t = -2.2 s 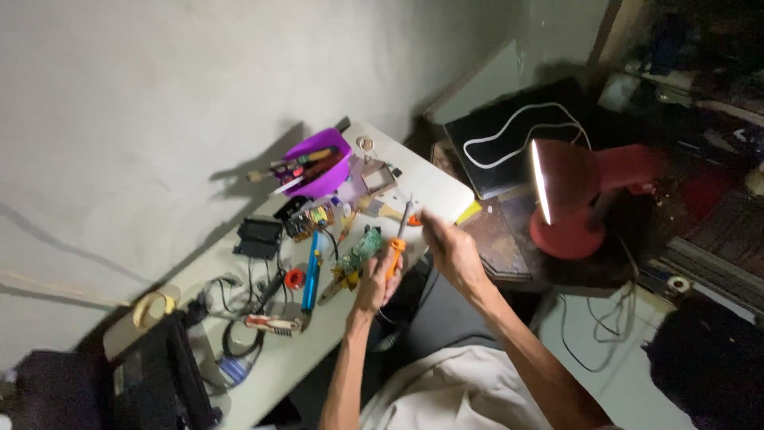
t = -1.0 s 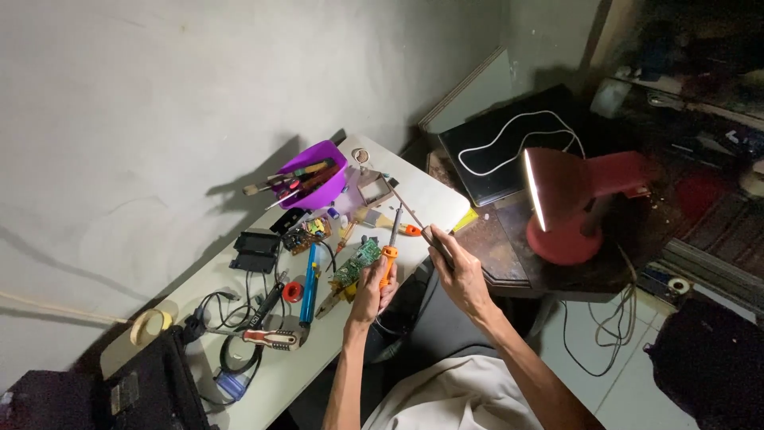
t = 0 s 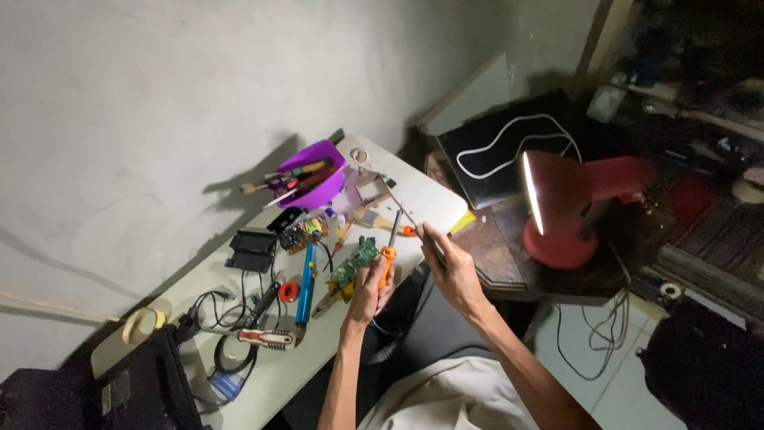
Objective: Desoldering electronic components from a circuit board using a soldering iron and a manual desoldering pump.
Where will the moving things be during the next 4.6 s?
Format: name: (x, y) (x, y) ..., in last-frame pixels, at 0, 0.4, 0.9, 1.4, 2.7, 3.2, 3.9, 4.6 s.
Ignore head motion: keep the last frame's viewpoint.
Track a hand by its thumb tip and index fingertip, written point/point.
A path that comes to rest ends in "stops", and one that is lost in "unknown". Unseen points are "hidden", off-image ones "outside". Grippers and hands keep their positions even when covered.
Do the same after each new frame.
thin metal file with dark handle: (418, 228) (431, 215) (427, 231) (421, 225) (423, 226) (422, 230) (417, 225) (426, 227)
right hand: (422, 248)/(420, 225) (439, 238)/(439, 217) (436, 253)/(433, 231) (428, 248)/(427, 224) (431, 250)/(430, 227) (430, 252)/(428, 230) (422, 245)/(421, 225) (435, 250)/(434, 227)

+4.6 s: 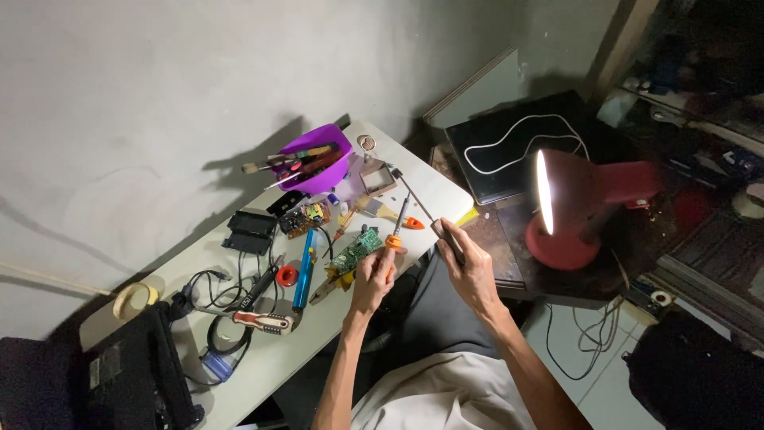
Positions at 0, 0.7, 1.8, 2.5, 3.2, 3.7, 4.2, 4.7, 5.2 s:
thin metal file with dark handle: (432, 220) (429, 219) (436, 199) (429, 220) (427, 213) (444, 205) (432, 221) (429, 220) (424, 226)
left hand: (392, 246)/(406, 258) (395, 251)/(390, 278) (397, 256)/(403, 266) (395, 254)/(393, 279) (394, 251)/(390, 279) (397, 248)/(398, 269) (395, 247)/(397, 272) (391, 251)/(392, 275) (390, 247)/(391, 275)
right hand: (440, 243)/(441, 220) (435, 241)/(434, 218) (438, 219)/(441, 200) (436, 244)/(435, 222) (433, 233)/(433, 213) (446, 228)/(449, 207) (439, 243)/(439, 222) (436, 243)/(436, 220) (430, 245)/(428, 226)

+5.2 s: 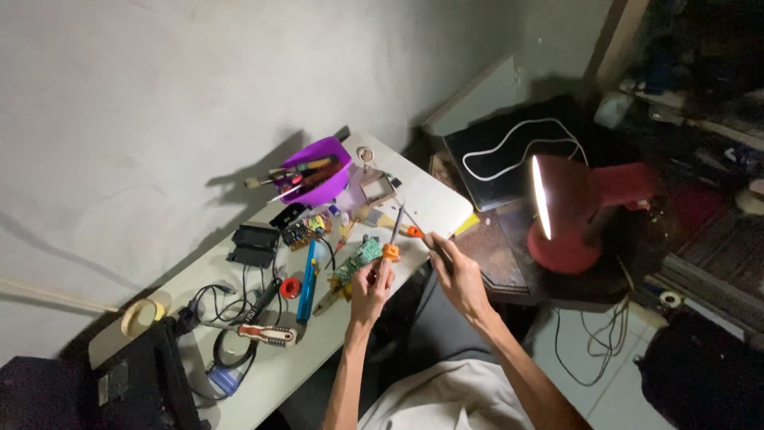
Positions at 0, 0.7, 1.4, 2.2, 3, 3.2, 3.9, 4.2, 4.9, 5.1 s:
thin metal file with dark handle: (424, 235) (425, 230) (427, 217) (425, 225) (434, 202) (435, 217) (424, 225) (423, 233) (424, 229) (420, 223)
left hand: (391, 257)/(392, 285) (390, 259)/(396, 283) (396, 259)/(398, 288) (389, 261)/(404, 268) (391, 263)/(405, 269) (394, 259)/(400, 283) (395, 263)/(394, 278) stops
right hand: (430, 254)/(428, 235) (433, 254)/(430, 233) (430, 235)/(430, 220) (430, 246)/(429, 227) (441, 221)/(442, 205) (443, 238)/(443, 220) (430, 247)/(429, 227) (430, 250)/(428, 231) (431, 250)/(430, 231) (426, 243)/(425, 226)

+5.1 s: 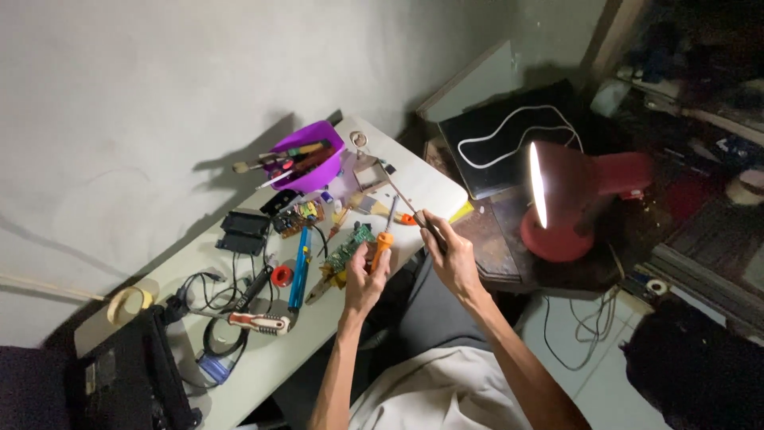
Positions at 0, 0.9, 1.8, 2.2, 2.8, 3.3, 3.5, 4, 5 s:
thin metal file with dark handle: (415, 211) (434, 216) (419, 217) (421, 214) (436, 212) (429, 220) (424, 226) (424, 214) (421, 222)
right hand: (421, 232)/(420, 215) (443, 237)/(440, 215) (426, 235)/(423, 217) (428, 232)/(425, 215) (447, 234)/(440, 217) (436, 241)/(433, 217) (433, 247)/(430, 225) (425, 231)/(424, 215) (423, 237)/(420, 223)

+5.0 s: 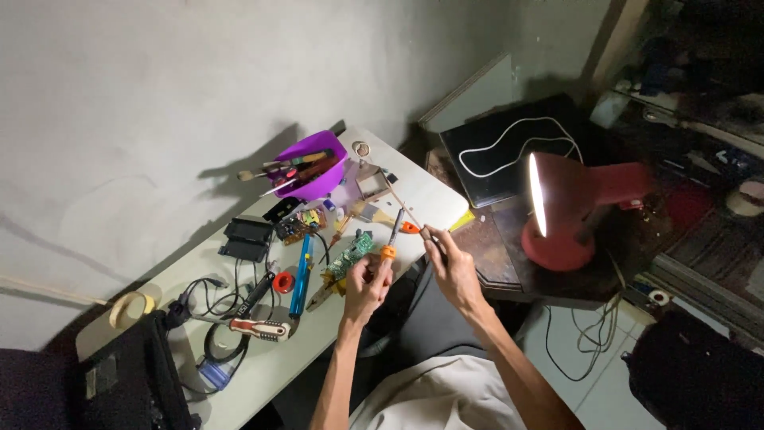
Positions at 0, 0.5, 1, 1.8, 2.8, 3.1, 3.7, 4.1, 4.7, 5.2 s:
thin metal file with dark handle: (420, 228) (430, 203) (433, 217) (431, 222) (426, 222) (427, 220) (427, 206) (433, 224) (421, 229) (417, 224)
right hand: (422, 243)/(420, 229) (434, 219)/(432, 205) (445, 236)/(439, 224) (434, 237)/(433, 221) (430, 240)/(428, 228) (431, 234)/(428, 224) (431, 220)/(429, 212) (439, 240)/(435, 238) (425, 242)/(425, 254) (420, 233)/(422, 249)

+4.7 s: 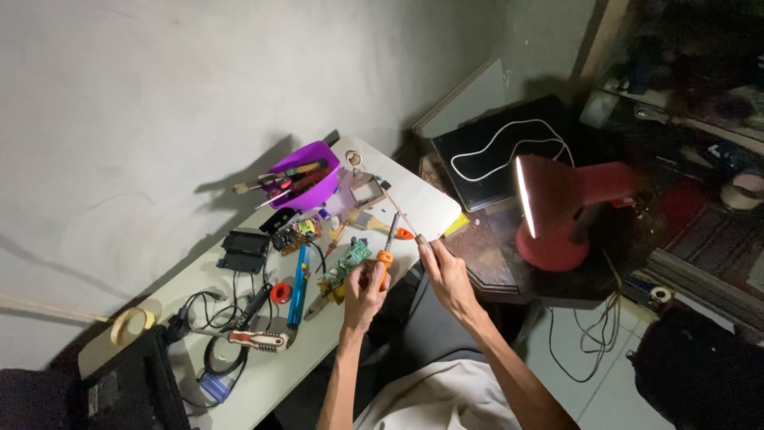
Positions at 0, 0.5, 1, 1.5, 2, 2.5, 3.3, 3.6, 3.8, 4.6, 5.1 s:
thin metal file with dark handle: (417, 235) (412, 230) (415, 236) (413, 228) (427, 216) (431, 228) (426, 233) (415, 238) (410, 233) (403, 227) (423, 221)
left hand: (383, 262)/(388, 278) (385, 264)/(390, 281) (378, 257)/(385, 285) (380, 261)/(389, 273) (379, 261)/(388, 276) (379, 261)/(391, 269) (379, 260)/(400, 268) (373, 258)/(399, 274) (372, 260)/(395, 280) (370, 260)/(384, 285) (367, 257)/(389, 278)
right hand: (420, 249)/(421, 260) (415, 240)/(418, 256) (420, 251)/(418, 255) (416, 239)/(416, 255) (430, 225)/(426, 246) (438, 240)/(432, 257) (432, 246)/(426, 256) (422, 253)/(419, 254) (413, 247)/(411, 254) (408, 239)/(410, 255) (428, 232)/(425, 248)

